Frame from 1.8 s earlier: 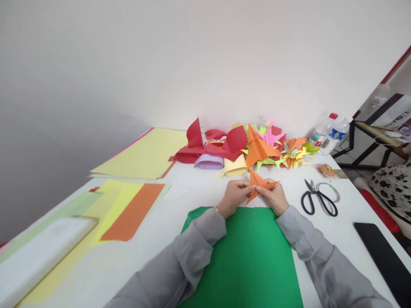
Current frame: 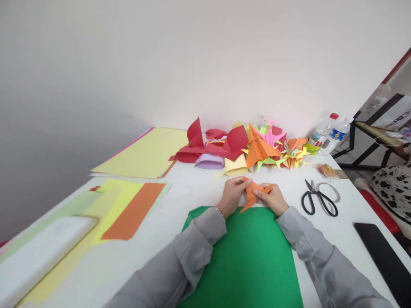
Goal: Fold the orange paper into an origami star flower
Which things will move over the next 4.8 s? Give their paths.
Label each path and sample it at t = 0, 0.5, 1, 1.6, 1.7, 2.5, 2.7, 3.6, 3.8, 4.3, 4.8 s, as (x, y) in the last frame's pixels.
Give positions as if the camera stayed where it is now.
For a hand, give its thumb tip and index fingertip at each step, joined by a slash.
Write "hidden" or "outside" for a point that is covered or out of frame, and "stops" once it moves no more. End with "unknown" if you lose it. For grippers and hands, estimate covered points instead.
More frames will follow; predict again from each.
orange folded origami paper: (252, 192) (251, 193) (251, 194) (260, 180) (261, 178) (265, 179) (265, 178) (265, 177) (260, 177) (250, 177) (249, 176)
left hand: (252, 181)/(251, 186) (251, 179)/(250, 184) (250, 178)/(249, 187) (264, 195)/(261, 190) (261, 189)/(259, 190) (251, 180)/(253, 189) (250, 179)/(253, 182) (258, 185)/(258, 180) (258, 186)/(256, 192) (255, 183)/(253, 188) (254, 181)/(254, 179)
right hand: (253, 191)/(256, 197) (255, 188)/(255, 197) (255, 187)/(256, 196) (265, 179)/(262, 188) (263, 180)/(261, 187) (259, 183)/(263, 184) (260, 183)/(263, 185) (261, 182)/(263, 184) (262, 182)/(261, 185) (258, 185)/(259, 185) (267, 179)/(264, 184)

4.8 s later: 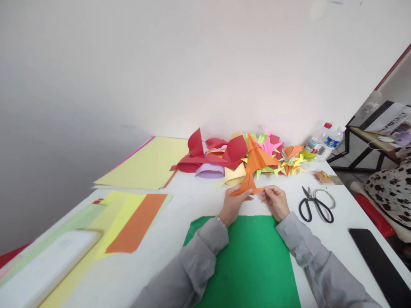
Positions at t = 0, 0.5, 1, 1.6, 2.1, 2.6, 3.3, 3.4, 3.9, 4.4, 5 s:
left hand: (253, 190)/(253, 188) (260, 189)/(258, 187) (257, 186)/(255, 184) (256, 192)/(254, 191) (258, 192)/(255, 190) (256, 188)/(255, 186) (256, 193)/(251, 178) (258, 196)/(250, 177) (260, 191)/(246, 176) (256, 190)/(256, 190) (257, 197)/(257, 196)
right hand: (265, 188)/(263, 192) (263, 189)/(263, 190) (268, 183)/(262, 189) (261, 189)/(262, 196) (258, 192)/(259, 193) (264, 188)/(260, 195) (263, 190)/(265, 188) (263, 190)/(263, 188) (263, 192)/(262, 190) (264, 191)/(260, 189) (262, 194)/(261, 197)

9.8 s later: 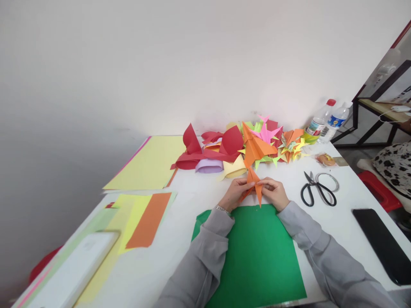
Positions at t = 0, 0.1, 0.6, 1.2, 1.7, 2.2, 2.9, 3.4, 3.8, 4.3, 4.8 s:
right hand: (260, 190)/(257, 185) (260, 190)/(257, 185) (260, 188)/(258, 186) (260, 188)/(257, 188) (259, 186)/(262, 184) (262, 182)/(265, 183) (258, 184)/(265, 181) (260, 186)/(266, 181) (257, 187)/(265, 181) (258, 189)/(266, 181) (257, 190)/(267, 178)

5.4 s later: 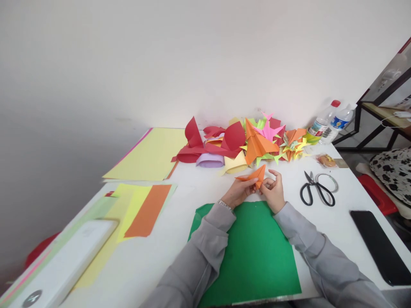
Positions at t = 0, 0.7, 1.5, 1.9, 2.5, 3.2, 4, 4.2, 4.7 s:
right hand: (259, 184)/(269, 173) (261, 183)/(268, 175) (262, 182)/(262, 182) (262, 182)/(264, 179) (262, 183)/(261, 184) (260, 181)/(262, 184) (259, 181)/(264, 186) (260, 180)/(263, 185) (258, 182)/(259, 185)

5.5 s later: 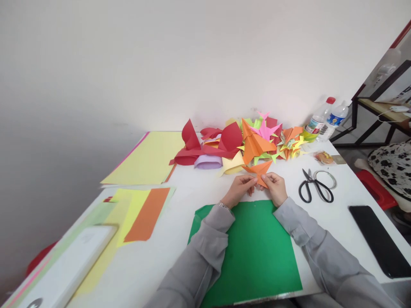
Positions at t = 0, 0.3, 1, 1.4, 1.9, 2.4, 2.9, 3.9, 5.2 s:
orange folded origami paper: (259, 173) (258, 173) (259, 172) (256, 175) (256, 176) (251, 172) (256, 175) (256, 180) (259, 182)
left hand: (259, 180)/(257, 186) (260, 180)/(254, 189) (258, 182)/(252, 189) (256, 176)/(253, 184) (257, 177)/(253, 185) (252, 173)/(248, 181) (257, 176)/(252, 186) (258, 180)/(255, 186) (259, 181)/(256, 188)

